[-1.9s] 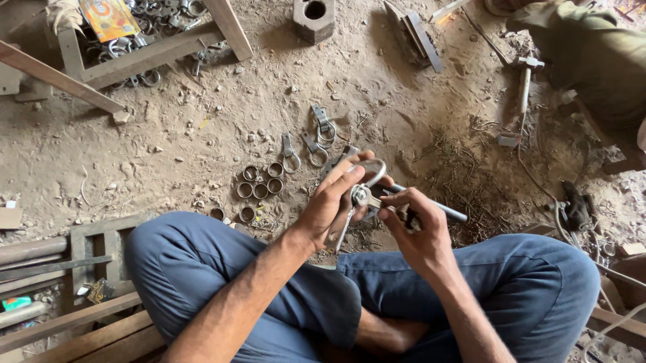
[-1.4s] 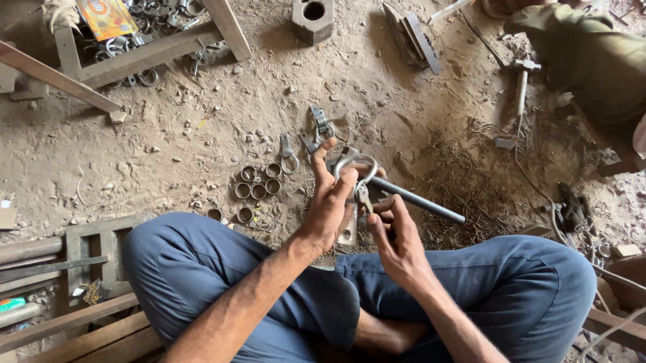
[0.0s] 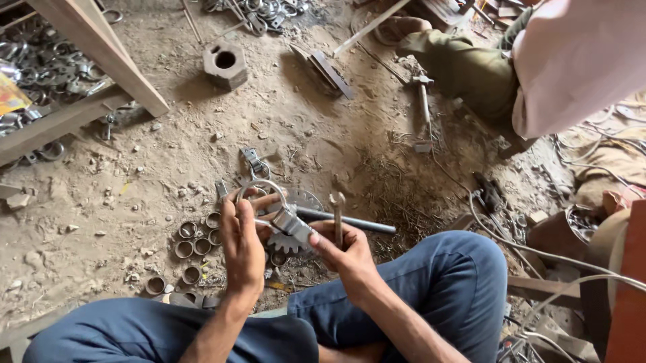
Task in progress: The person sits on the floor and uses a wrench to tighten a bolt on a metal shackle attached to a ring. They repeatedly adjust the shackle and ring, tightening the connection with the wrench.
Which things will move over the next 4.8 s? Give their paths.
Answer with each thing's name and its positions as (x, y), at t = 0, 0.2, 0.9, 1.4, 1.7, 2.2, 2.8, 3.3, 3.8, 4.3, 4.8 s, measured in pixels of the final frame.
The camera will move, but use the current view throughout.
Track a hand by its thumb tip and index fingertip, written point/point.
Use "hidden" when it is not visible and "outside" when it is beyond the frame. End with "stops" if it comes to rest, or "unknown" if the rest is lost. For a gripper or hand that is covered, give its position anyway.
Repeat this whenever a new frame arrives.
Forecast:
silver shackle with ring and flat bracket: (280, 215) (286, 210) (320, 212) (320, 219) (304, 205) (288, 209) (293, 246) (285, 227) (299, 215) (316, 211) (304, 213)
small open-ended wrench: (338, 221) (351, 213) (355, 213) (353, 212) (358, 208) (354, 217) (340, 223) (341, 217) (355, 210) stops
left hand: (242, 201)/(254, 189) (249, 200)/(263, 192) (308, 226)/(304, 206) (332, 240)/(324, 225) (288, 213)/(290, 200) (250, 202)/(250, 187) (311, 241)/(322, 241) (257, 202)/(262, 203) (298, 231)/(289, 228) (325, 232)/(319, 208) (306, 232)/(290, 203)
right hand: (312, 240)/(310, 233) (321, 225)/(323, 217) (331, 221)/(329, 216) (332, 221)/(327, 218) (330, 220)/(330, 207) (326, 228)/(324, 213) (319, 236)/(308, 231) (310, 234)/(311, 229) (324, 219)/(326, 218) stops

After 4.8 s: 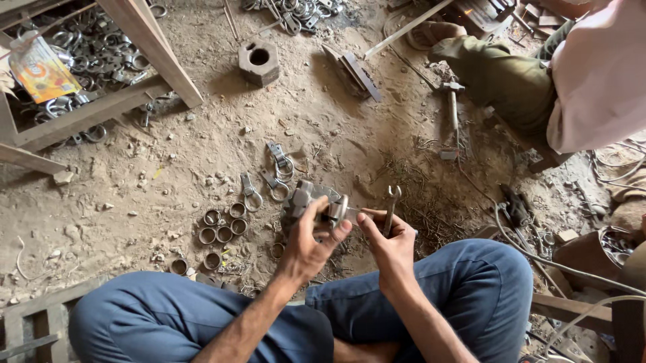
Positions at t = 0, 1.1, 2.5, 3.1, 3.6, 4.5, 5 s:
silver shackle with ring and flat bracket: (340, 211) (339, 211) (347, 224) (331, 237) (325, 247) (313, 284) (321, 267)
small open-ended wrench: (391, 212) (407, 207) (412, 206) (379, 211) (362, 224) (356, 242) (357, 238)
left hand: (344, 228)/(327, 200) (325, 216)/(314, 182) (310, 222)/(333, 213) (311, 211)/(299, 239) (318, 220)/(301, 243) (317, 250)/(311, 253) (320, 228)/(304, 248)
right hand: (362, 218)/(362, 214) (376, 211)/(376, 211) (395, 203)/(388, 213) (364, 215)/(359, 224) (340, 235)/(339, 230) (347, 260)/(338, 267) (330, 263)/(330, 256)

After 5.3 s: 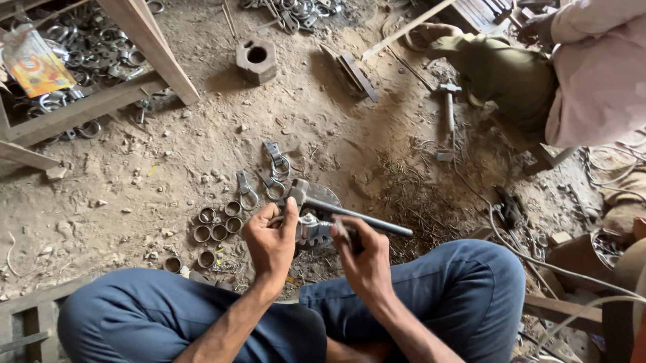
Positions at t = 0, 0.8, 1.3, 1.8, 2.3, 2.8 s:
silver shackle with ring and flat bracket: (309, 228) (312, 238) (314, 235) (323, 241) (322, 230) (321, 221)
small open-ended wrench: (349, 236) (366, 240) (369, 231) (370, 232) (377, 234) (356, 248)
left hand: (293, 202)/(287, 230) (293, 217)/(288, 234) (295, 210)/(289, 236) (304, 214)/(297, 233) (303, 211)/(299, 228) (299, 202)/(306, 223)
right hand: (336, 232)/(337, 220) (350, 232)/(335, 223) (336, 229)/(333, 226) (350, 224)/(337, 223) (352, 223)/(344, 217) (348, 233)/(346, 217)

